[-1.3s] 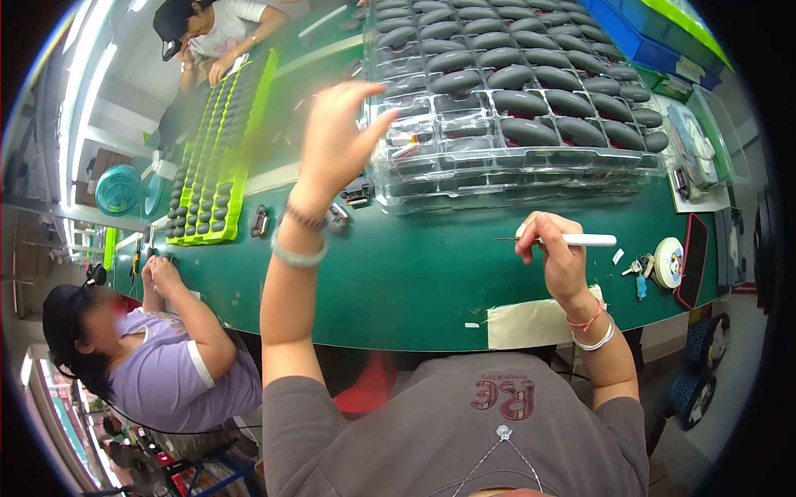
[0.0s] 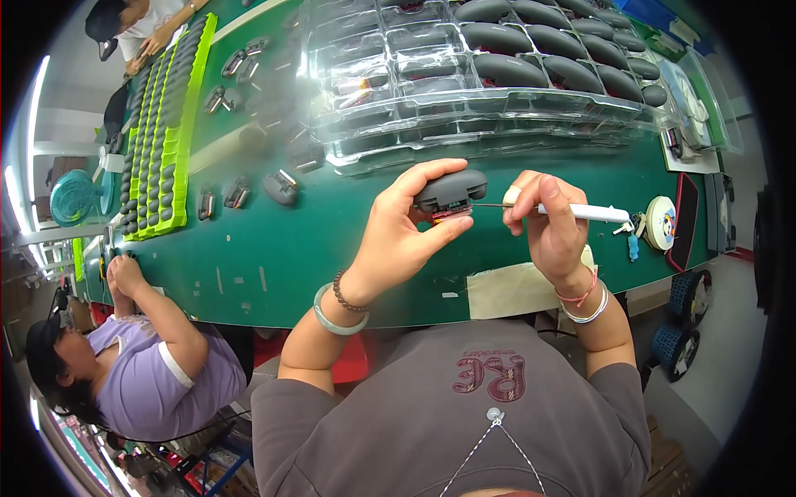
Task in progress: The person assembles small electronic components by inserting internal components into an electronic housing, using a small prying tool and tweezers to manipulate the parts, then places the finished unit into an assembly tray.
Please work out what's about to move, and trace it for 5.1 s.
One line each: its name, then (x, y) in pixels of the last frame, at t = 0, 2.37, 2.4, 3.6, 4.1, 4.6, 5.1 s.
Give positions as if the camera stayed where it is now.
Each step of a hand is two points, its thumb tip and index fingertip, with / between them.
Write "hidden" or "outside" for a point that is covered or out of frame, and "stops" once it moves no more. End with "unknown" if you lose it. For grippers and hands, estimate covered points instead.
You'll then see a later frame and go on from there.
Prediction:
white-handled prying tool: (566, 211) (554, 197) (551, 195) (572, 190) (570, 187) (564, 177) (571, 192)
dark gray oval electronic housing: (450, 193) (456, 198) (457, 198) (351, 216) (218, 107) hidden hidden
left hand: (470, 222)/(462, 165) (475, 225)/(468, 172) (476, 226)/(469, 174) (367, 234)/(358, 181) (229, 115)/(217, 104) outside (384, 1)/(392, 6)
right hand: (554, 176)/(520, 217) (543, 163)/(518, 214) (542, 162)/(520, 212) (573, 153)/(549, 197) (566, 151)/(540, 192) (553, 143)/(530, 186) (558, 156)/(530, 200)

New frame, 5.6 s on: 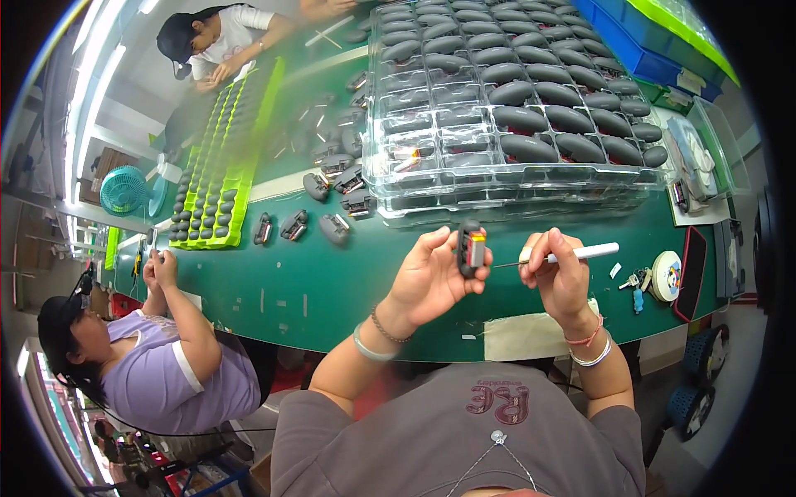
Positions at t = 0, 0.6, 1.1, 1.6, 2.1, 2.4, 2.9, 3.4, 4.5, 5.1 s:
dark gray oval electronic housing: (470, 248) (453, 238) (466, 245) (475, 253) (481, 258) (482, 257) (481, 256) (480, 257) (478, 255) (329, 209)
left hand: (453, 237)/(483, 231) (458, 243)/(470, 230) (478, 269)/(470, 223) (483, 276)/(481, 230) (486, 282)/(486, 237) (488, 282)/(487, 237) (487, 280)/(486, 235) (485, 280)/(485, 237) (488, 277)/(485, 231) (346, 221)/(334, 189)
right hand: (557, 226)/(534, 269) (564, 223)/(540, 265) (571, 223)/(542, 266) (548, 238)/(518, 273) (546, 230)/(524, 271) (548, 229)/(527, 270) (549, 227)/(529, 268) (548, 231)/(526, 271) (549, 226)/(528, 264) (566, 219)/(552, 258)

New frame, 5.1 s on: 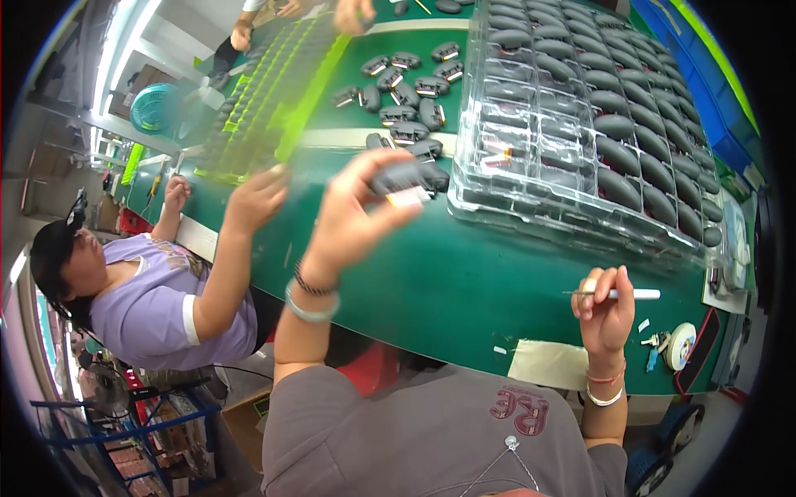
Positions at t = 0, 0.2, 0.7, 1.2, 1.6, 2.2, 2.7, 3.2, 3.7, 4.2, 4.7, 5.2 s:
white-handled prying tool: (617, 293) (618, 288) (615, 278) (613, 284) (620, 296) (617, 308) (611, 298) (610, 298) (596, 284) (610, 295) (614, 286) (621, 268)
dark gray oval electronic housing: (398, 180) (334, 95) hidden hidden hidden hidden hidden hidden hidden hidden hidden hidden
dark gray oval electronic housing: (510, 39) (510, 39) (510, 39) (509, 34) (566, 135) (538, 262) (544, 273) (545, 271) (543, 270) (542, 267) (412, 186) (339, 98)
left hand: (415, 200)/(407, 160) (333, 97)/(319, 87) (483, 33)/(475, 15) (501, 45)/(493, 26) (523, 130)/(538, 97) (541, 289)/(549, 245) (547, 300)/(554, 254) (548, 299)/(554, 252) (549, 297)/(552, 251) (548, 292)/(549, 249) (423, 208)/(413, 166) (349, 106)/(339, 94)
right hand: (626, 264)/(604, 299) (624, 259)/(603, 294) (618, 252)/(596, 280) (613, 255)/(589, 284) (621, 268)/(591, 300) (622, 282)/(581, 302) (613, 270)/(580, 302) (615, 270)/(584, 300) (601, 258)/(586, 288) (616, 267)/(585, 295) (621, 258)/(603, 289) (626, 245)/(607, 271)

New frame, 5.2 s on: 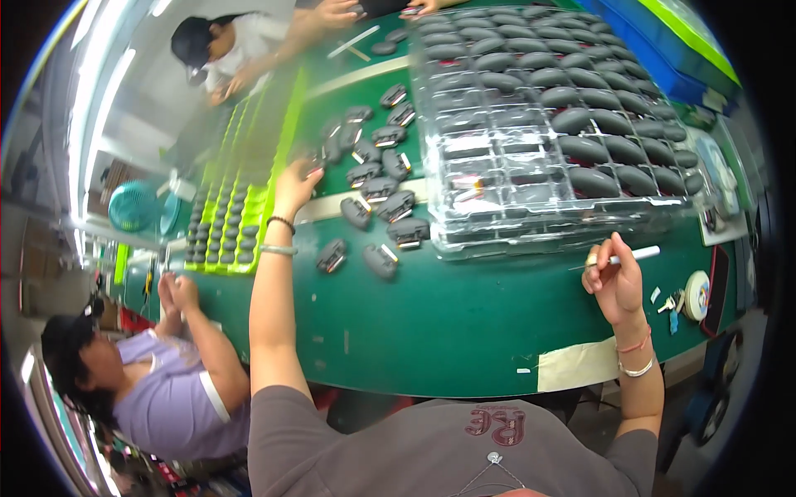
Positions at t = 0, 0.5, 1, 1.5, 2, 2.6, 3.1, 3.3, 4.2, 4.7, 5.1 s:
white-handled prying tool: (619, 258) (623, 258) (616, 271) (630, 281) (616, 278) (622, 278) (607, 277) (603, 266) (632, 282) (618, 287) (615, 288)
dark gray oval electronic housing: (500, 82) (510, 84) (514, 81) (525, 281) (528, 281) (375, 288) (312, 167) hidden hidden hidden hidden
dark gray oval electronic housing: (495, 62) (495, 62) (495, 62) (495, 62) (495, 62) (495, 62) (495, 62) (495, 62) (511, 273) (524, 283) (526, 287)
left hand: (322, 172)/(310, 161) (487, 84)/(486, 61) (513, 101)/(511, 79) (538, 306)/(538, 254) (541, 304)/(541, 257) (389, 296)/(374, 272) (329, 181)/(312, 166) (476, 74)/(465, 51) (535, 300)/(532, 244) (544, 307)/(546, 259) (546, 311)/(549, 262)
right hand: (619, 235)/(607, 267) (617, 233)/(605, 266) (606, 247)/(590, 281) (633, 247)/(599, 294) (619, 246)/(589, 290) (623, 246)/(602, 289) (598, 250)/(577, 288) (588, 241)/(572, 277) (633, 248)/(602, 291) (615, 257)/(588, 298) (613, 258)/(584, 300)

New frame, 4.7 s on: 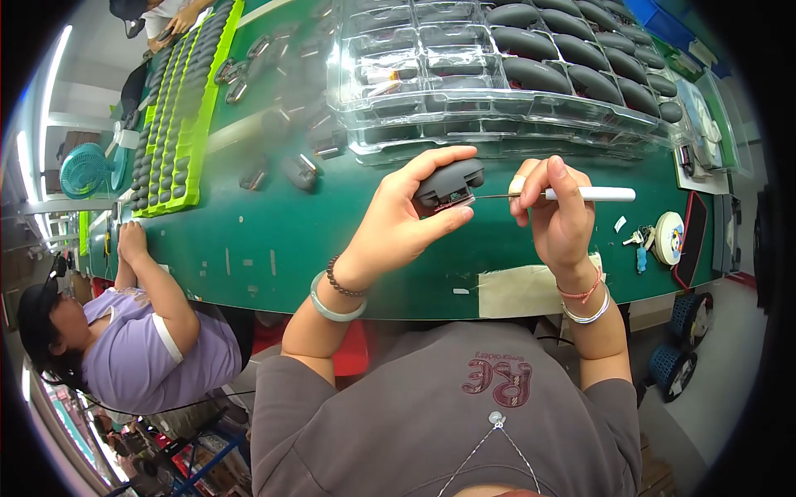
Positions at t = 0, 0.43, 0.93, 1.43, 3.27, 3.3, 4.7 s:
white-handled prying tool: (567, 194) (563, 195) (564, 194) (569, 192) (551, 176) (553, 176) (571, 179)
dark gray oval electronic housing: (449, 184) (453, 189) (465, 200) (455, 194) (224, 153) (224, 153) hidden
dark gray oval electronic housing: outside outside outside outside outside outside (439, 170)
left hand: (473, 212)/(474, 155) (476, 216)/(479, 159) (475, 225)/(486, 172) (478, 223)/(481, 167) (236, 152)/(222, 143) (236, 148)/(221, 138) (449, 188)/(444, 140)
right hand: (562, 156)/(529, 204) (558, 157)/(524, 206) (543, 161)/(518, 212) (561, 154)/(532, 205) (545, 141)/(525, 185) (544, 141)/(525, 186) (567, 141)/(534, 186)

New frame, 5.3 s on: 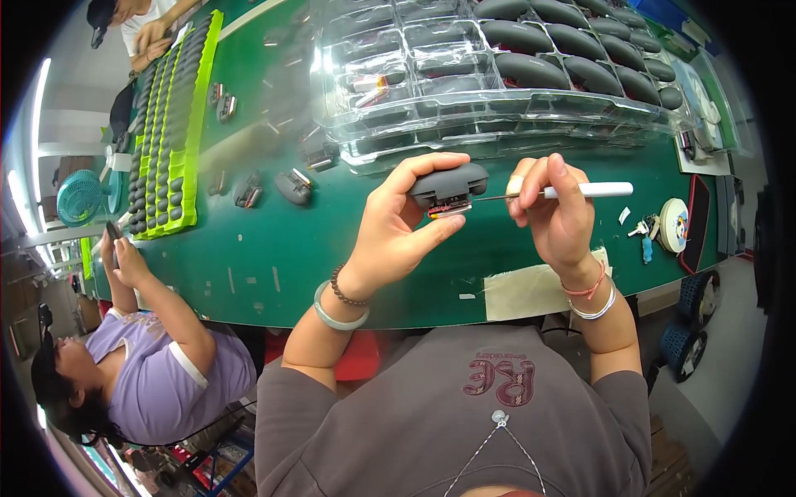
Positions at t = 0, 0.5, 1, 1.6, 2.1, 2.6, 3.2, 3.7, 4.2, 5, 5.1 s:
white-handled prying tool: (565, 191) (567, 205) (551, 187) (555, 191) (557, 201) (560, 207) (533, 191) (554, 190) (568, 200) (564, 184) (566, 178)
dark gray oval electronic housing: (448, 186) (456, 197) (458, 203) (451, 199) (454, 205) (455, 208) (454, 210) (443, 197) (447, 198) (240, 81) hidden
left hand: (464, 222)/(459, 160) (475, 233)/(470, 171) (476, 231)/(474, 173) (472, 226)/(466, 169) (471, 231)/(473, 179) (470, 234)/(478, 185) (472, 238)/(473, 179) (467, 224)/(460, 166) (469, 225)/(466, 169) (247, 78)/(234, 72) (252, 43)/(239, 38)
right hand: (561, 153)/(526, 207) (546, 171)/(514, 216) (540, 150)/(526, 206) (543, 153)/(524, 203) (547, 165)/(519, 219) (549, 171)/(521, 224) (524, 156)/(523, 206) (550, 154)/(524, 202) (573, 161)/(541, 210) (557, 148)/(532, 196) (550, 144)/(526, 188)

